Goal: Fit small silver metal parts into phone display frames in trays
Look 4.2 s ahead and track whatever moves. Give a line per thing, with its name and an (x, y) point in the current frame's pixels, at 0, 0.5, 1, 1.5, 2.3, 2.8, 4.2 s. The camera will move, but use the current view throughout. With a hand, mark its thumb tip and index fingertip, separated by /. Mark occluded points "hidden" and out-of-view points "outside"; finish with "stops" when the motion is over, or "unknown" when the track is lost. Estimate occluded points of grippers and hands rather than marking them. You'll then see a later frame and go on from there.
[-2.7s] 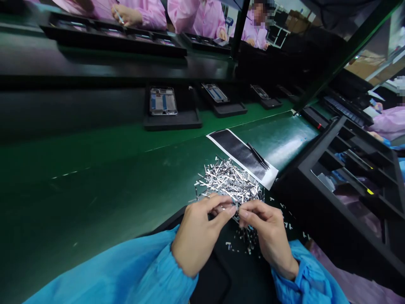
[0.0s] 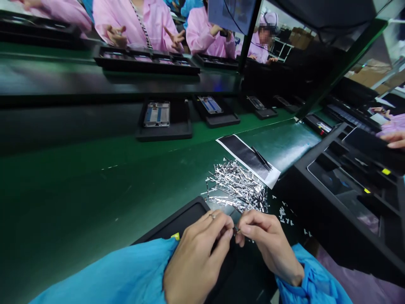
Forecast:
small thin silver metal strip: (235, 230) (181, 241) (148, 257) hidden hidden hidden hidden
left hand: (229, 225)/(233, 242) (178, 244)/(174, 261) (142, 261)/(149, 267) (156, 238)/(168, 244) (155, 239)/(167, 243) (157, 244)/(167, 247) (157, 237)/(166, 247)
right hand: (243, 226)/(241, 236) (263, 228)/(264, 238) (201, 292)/(186, 292) (194, 274)/(180, 278) (178, 276)/(171, 275) (176, 277)/(171, 274) (178, 280)/(169, 276)

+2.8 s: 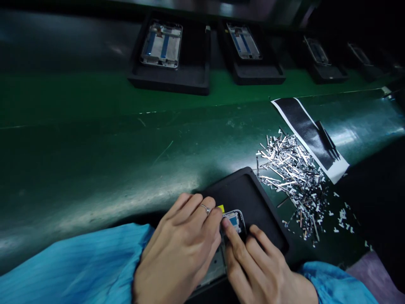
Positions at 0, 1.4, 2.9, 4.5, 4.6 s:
left hand: (215, 225)/(220, 224) (216, 218)/(221, 227) (195, 230)/(219, 223) (204, 231)/(220, 224) (204, 231)/(220, 224)
right hand: (239, 267)/(225, 252) (241, 272)/(224, 254) (239, 272)/(220, 244) (232, 266)/(223, 250) (232, 269)/(223, 251)

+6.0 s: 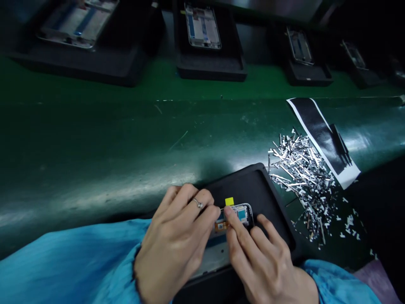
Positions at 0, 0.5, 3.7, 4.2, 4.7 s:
small thin silver metal strip: hidden hidden hidden (330, 199) (333, 209)
left hand: (206, 211)/(216, 224) (203, 206)/(196, 204) unknown
right hand: (245, 255)/(226, 233) (248, 252)/(226, 234) (300, 194)/(285, 195) (337, 200)/(321, 195) (343, 212)/(337, 219)

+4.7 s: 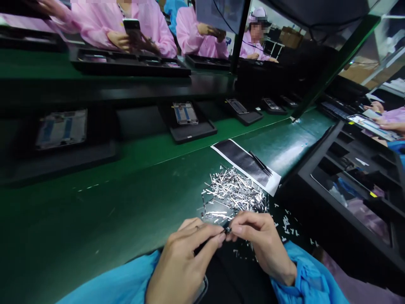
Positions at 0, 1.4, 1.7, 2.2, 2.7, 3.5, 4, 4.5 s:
small thin silver metal strip: (227, 228) (169, 268) (144, 274) (160, 262) (162, 261) hidden hidden hidden
left hand: (222, 233)/(232, 242) (159, 286)/outside (128, 280)/(148, 278) (147, 269)/(163, 279) (150, 263)/(163, 279) (143, 273)/(163, 276) (141, 273)/(161, 277) (141, 271)/(163, 272)
right hand: (232, 227)/(231, 235) (258, 246)/(257, 253) (288, 242)/(286, 235) (185, 303)/(170, 290) (182, 301)/(171, 287) stops

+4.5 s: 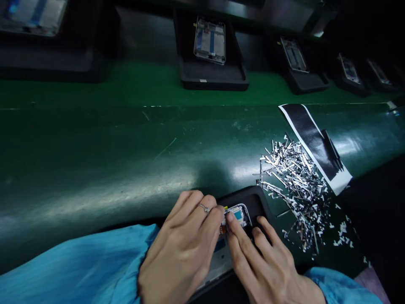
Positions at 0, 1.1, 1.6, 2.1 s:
left hand: (213, 218)/(226, 224) (211, 229)/(229, 218) (204, 228)/(219, 221) unknown
right hand: (248, 263)/(227, 237) (248, 260)/(227, 240) (239, 258)/(225, 239) (237, 251)/(222, 237)

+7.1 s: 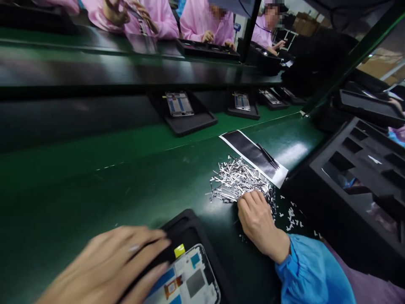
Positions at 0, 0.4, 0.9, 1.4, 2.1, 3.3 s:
small thin silver metal strip: hidden (244, 194) (237, 200) (241, 215) (241, 226) hidden
left hand: (160, 261)/(186, 239) (249, 196)/(249, 204) (238, 195)/(237, 195) (238, 213)/(241, 230) (238, 232)/(240, 245) (163, 268)/(172, 275)
right hand: (242, 206)/(237, 217) (247, 199)/(246, 206) (243, 208)/(239, 215) (244, 220)/(242, 227) (252, 240)/(246, 250) (239, 270)/(225, 261)

